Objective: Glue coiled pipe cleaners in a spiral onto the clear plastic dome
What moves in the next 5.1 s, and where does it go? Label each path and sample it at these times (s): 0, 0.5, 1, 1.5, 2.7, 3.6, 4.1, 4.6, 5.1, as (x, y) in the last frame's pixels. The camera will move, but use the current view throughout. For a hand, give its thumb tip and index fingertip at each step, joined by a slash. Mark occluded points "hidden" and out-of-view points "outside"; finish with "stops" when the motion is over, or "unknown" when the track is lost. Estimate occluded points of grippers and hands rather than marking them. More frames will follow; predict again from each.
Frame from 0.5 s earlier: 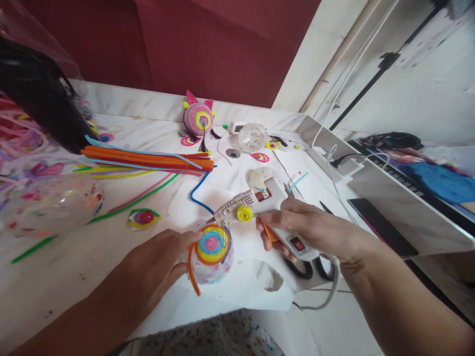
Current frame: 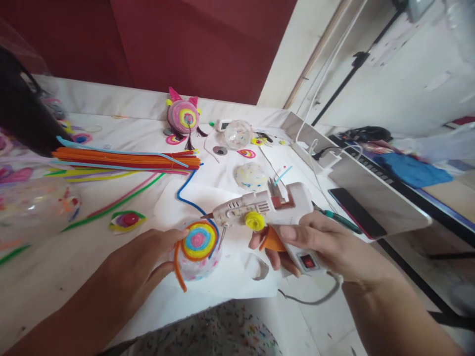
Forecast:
white hot glue gun: (273, 213) (365, 236) (334, 218) (341, 230) stops
right hand: (273, 230)/(280, 271) (358, 256)/(351, 236) (333, 231)/(335, 219) (302, 265)/(298, 256) (207, 276)/(200, 274) (220, 287)/(213, 281) (215, 288)/(207, 272) (218, 289)/(210, 272) (218, 284)/(209, 270)

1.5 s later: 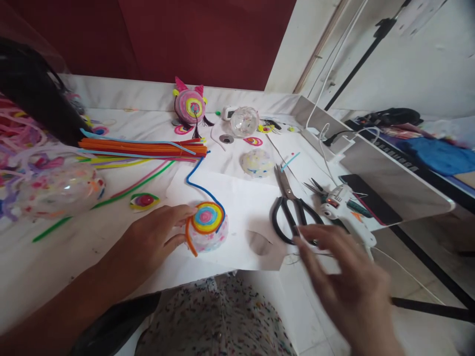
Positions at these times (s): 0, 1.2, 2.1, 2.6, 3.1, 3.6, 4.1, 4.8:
left hand: (188, 230)/(194, 212) (189, 232)/(198, 213) (200, 230)/(197, 214) (200, 229)/(200, 214) (208, 230)/(201, 212) (205, 226)/(201, 213) (208, 226)/(205, 212) (206, 223)/(209, 209)
right hand: (301, 239)/(298, 231) (213, 245)/(207, 245) (225, 256)/(218, 250) (220, 256)/(213, 243) (223, 257)/(216, 243) (223, 253)/(215, 242) stops

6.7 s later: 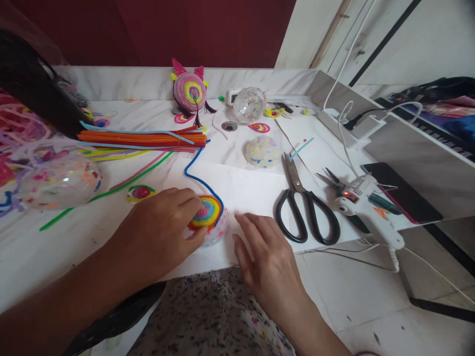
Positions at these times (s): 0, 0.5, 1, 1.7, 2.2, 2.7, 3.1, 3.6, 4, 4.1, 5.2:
clear plastic dome with rainbow pipe cleaner spiral: (206, 217) (200, 220) (187, 230) (183, 228) (184, 220) (180, 215) (180, 215) (178, 213) stops
white paper sheet with a hole: (239, 214) (235, 215) (227, 228) (219, 225) (220, 229) (219, 230) stops
left hand: (198, 219)/(199, 222) (193, 221)/(202, 217) (172, 230)/(186, 225) (162, 217)/(183, 224) (169, 213)/(181, 216) (170, 212)/(181, 207) (170, 215)/(182, 208) (171, 215)/(182, 212) (170, 215)/(181, 213) (170, 214)/(181, 213) (164, 216)/(184, 205)
right hand: (239, 234)/(231, 218) (227, 241)/(220, 213) (212, 268)/(206, 235) (213, 246)/(221, 219) (231, 221)/(234, 204) (223, 234)/(232, 218) (219, 232)/(222, 217) (188, 242)/(173, 230) (185, 240)/(172, 226) (185, 239)/(172, 226) (180, 220)/(174, 214)

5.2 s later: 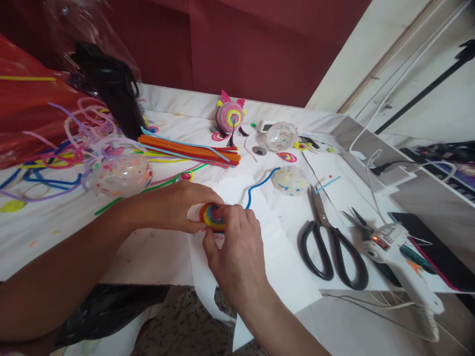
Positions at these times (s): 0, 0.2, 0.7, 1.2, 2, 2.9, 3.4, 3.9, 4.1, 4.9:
left hand: (202, 220)/(222, 214) (203, 220)/(221, 212) (203, 208)/(218, 206) (202, 208)/(218, 205) (207, 216)/(221, 208) (212, 220)/(222, 214) (211, 224)/(221, 215) (214, 224)/(222, 214) (214, 226)/(221, 213) (210, 217)/(217, 211)
right hand: (216, 227)/(213, 220) (217, 227)/(212, 220) (216, 228)/(213, 220) (216, 229)/(214, 218) (215, 227)/(216, 217) (231, 233)/(227, 215) (231, 234)/(226, 216) (231, 235)/(227, 215) (231, 234)/(227, 214) (252, 221)/(242, 213)

